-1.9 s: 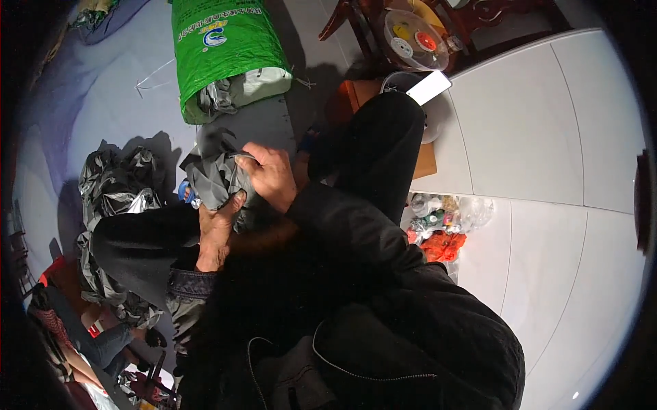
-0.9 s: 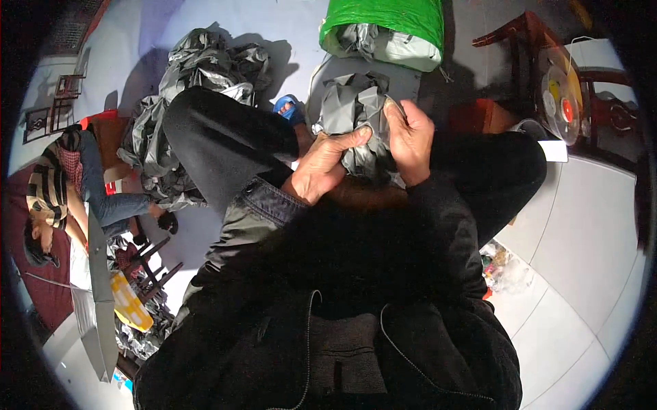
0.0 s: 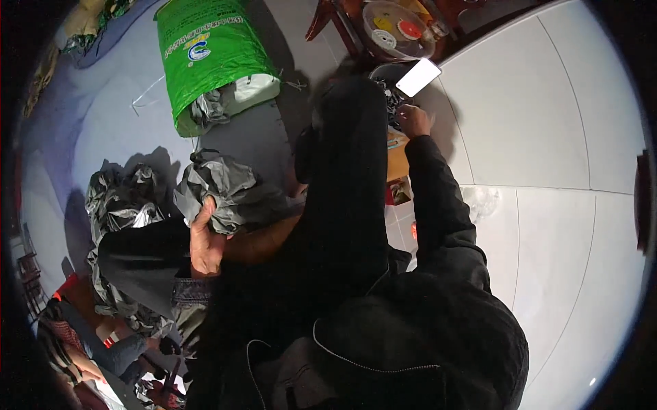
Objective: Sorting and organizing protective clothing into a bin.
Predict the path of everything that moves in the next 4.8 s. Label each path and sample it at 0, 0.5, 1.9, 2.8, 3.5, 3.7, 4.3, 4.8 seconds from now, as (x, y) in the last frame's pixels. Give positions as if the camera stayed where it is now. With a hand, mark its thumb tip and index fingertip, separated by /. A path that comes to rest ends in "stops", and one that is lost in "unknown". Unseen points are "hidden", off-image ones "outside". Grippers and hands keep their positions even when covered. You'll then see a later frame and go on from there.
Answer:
grey and silver folding umbrella: (226, 193) (231, 193) (226, 190) (210, 187) (206, 193) (208, 183) stops
left hand: (209, 201)/(215, 192) (208, 202)/(215, 189) (205, 198)/(214, 188) (200, 197)/(210, 189) (210, 201)/(212, 193) (219, 190)/(216, 179) (219, 187)/(216, 176) (218, 195)/(216, 183)
right hand: (402, 115)/(400, 110) (388, 117)/(389, 115) (416, 97)/(411, 99) (219, 199)/(220, 190) (230, 210)/(220, 200) (236, 198)/(236, 190) (236, 193)/(242, 182) (228, 193)/(238, 184)

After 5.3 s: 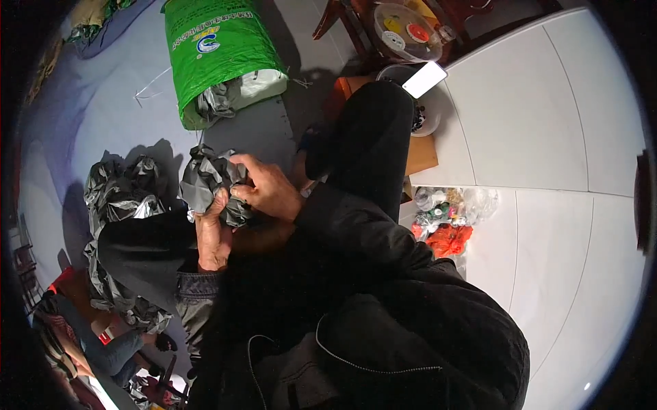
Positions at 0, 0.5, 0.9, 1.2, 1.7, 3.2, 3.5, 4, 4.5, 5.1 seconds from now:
grey and silver folding umbrella: (215, 183) (218, 183) (225, 177) (223, 179) (221, 177) (220, 177) (220, 177) (261, 170) (250, 218) (250, 217)
left hand: (220, 192)/(215, 180) (238, 196)/(232, 185) (251, 208)/(241, 186) (246, 204)/(239, 187) (243, 203)/(237, 189) (248, 201)/(242, 192) (243, 202)/(240, 192) (249, 235)/(256, 224) (237, 214)/(226, 196) (238, 214)/(225, 202)
right hand: (237, 188)/(237, 161) (245, 195)/(245, 176) (251, 197)/(261, 185) (248, 199)/(255, 189) (245, 192)/(250, 184) (246, 190)/(250, 182) (242, 190)/(246, 180) (239, 209)/(246, 201) (239, 211)/(244, 205) (243, 205)/(249, 201)

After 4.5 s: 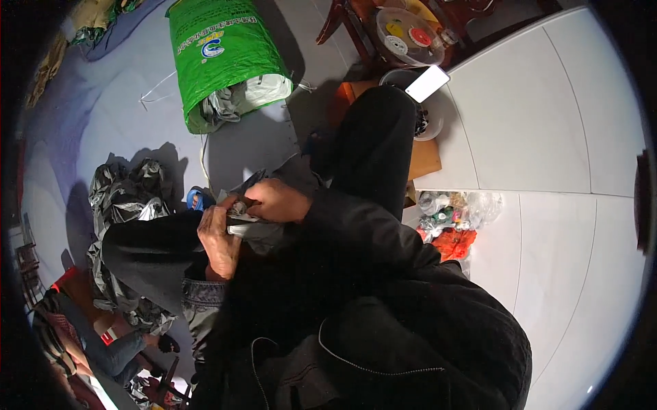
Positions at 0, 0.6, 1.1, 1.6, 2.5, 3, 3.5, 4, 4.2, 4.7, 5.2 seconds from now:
grey and silver folding umbrella: (257, 220) (257, 220) (257, 220) (260, 220) (260, 221) (259, 221) (261, 221) (261, 222) (262, 219) (276, 203) (275, 199)
left hand: (243, 216)/(232, 198) (244, 216)/(232, 204) (243, 214)/(233, 198) (244, 216)/(242, 199) (244, 212)/(240, 198) (247, 212)/(239, 196) (246, 213)/(241, 199) (246, 212)/(242, 196) (246, 214)/(242, 197) (250, 219)/(250, 199) (250, 220)/(250, 198)
right hand: (246, 213)/(250, 207) (249, 208)/(256, 204) (250, 207)/(255, 204) (249, 206)/(257, 204) (250, 207)/(255, 206) (250, 207)/(255, 205) (250, 205)/(256, 205) (250, 204)/(255, 203) (254, 188)/(257, 190) (412, 36)/(414, 34) (405, 46)/(412, 42)

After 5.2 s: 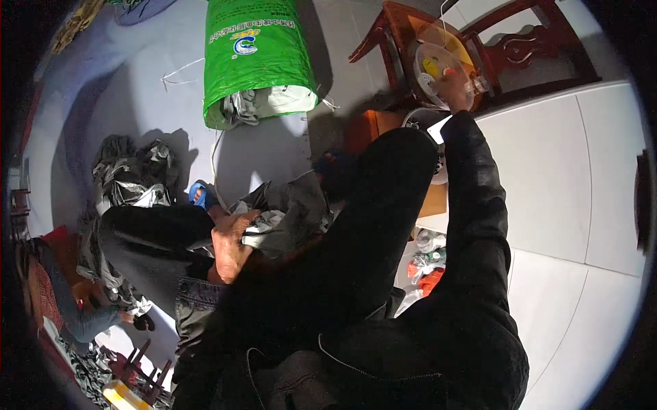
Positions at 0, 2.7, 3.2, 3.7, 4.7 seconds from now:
grey and silver folding umbrella: (280, 217) (294, 204) (291, 205) (302, 201) (281, 218)
left hand: (252, 234)/(256, 212) (285, 214)/(285, 203) (288, 209)/(280, 209) (294, 214)/(293, 196) (282, 221)/(276, 204)

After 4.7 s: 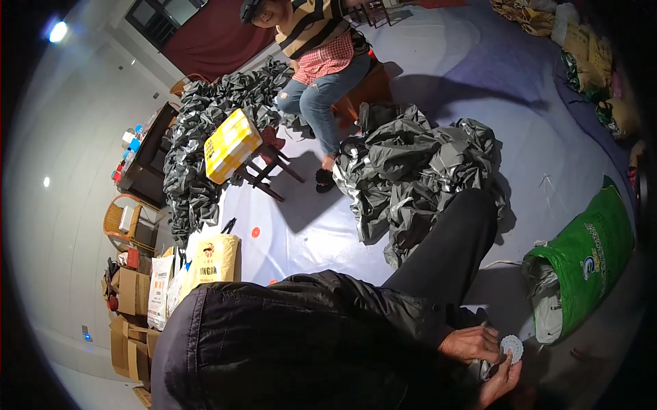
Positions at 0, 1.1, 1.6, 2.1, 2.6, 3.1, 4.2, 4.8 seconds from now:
grey and silver folding umbrella: (480, 364) (474, 364) (471, 367) (473, 365) (474, 357) (470, 364) (469, 358) (467, 357)
white scalloped disc: (511, 348) (506, 352) (499, 353) (492, 356) (487, 346) (488, 346) (488, 343) (486, 340)
left hand: (476, 363)/(494, 360) (475, 361)/(492, 361) (472, 361)/(489, 359) (475, 362)/(490, 357) (474, 346)/(491, 342) (480, 351)/(501, 341) (475, 342)/(481, 336) (476, 340)/(486, 332)
right hand: (508, 354)/(508, 349) (504, 363)/(503, 359) (500, 363)/(501, 359) (491, 364)/(495, 356) (489, 358)/(492, 351) (489, 358)/(493, 352) (491, 355)/(492, 354) (488, 352)/(491, 350)

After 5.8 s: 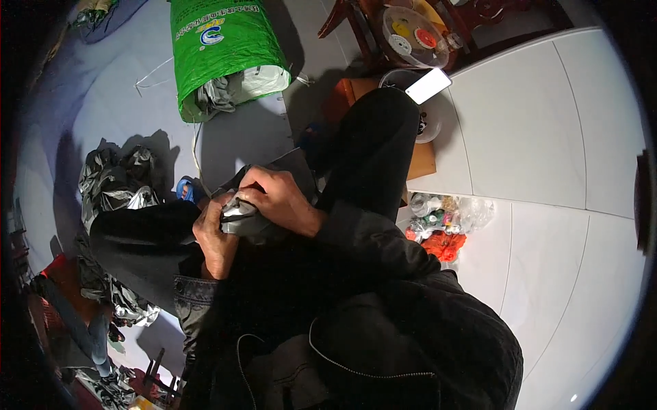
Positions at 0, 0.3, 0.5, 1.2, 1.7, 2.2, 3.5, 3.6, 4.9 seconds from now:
grey and silver folding umbrella: (255, 218) (256, 211) (250, 220) (229, 241) (253, 242) (263, 229) (262, 172) (263, 172) (263, 190)
left hand: (237, 212)/(230, 197) (239, 224)/(234, 204) (234, 234)/(231, 210) (254, 272)/(256, 260) (277, 291)/(279, 281) (322, 302)/(332, 288) (254, 232)/(253, 226) (255, 233)/(255, 226) (258, 247)/(255, 244)
right hand: (245, 189)/(249, 186) (244, 170)/(244, 168) (241, 205)/(238, 202) (261, 139)/(257, 134) (267, 187)/(271, 187) (257, 162)/(257, 157) (309, 101)/(298, 107) (308, 102)/(297, 110) (276, 105)/(265, 115)

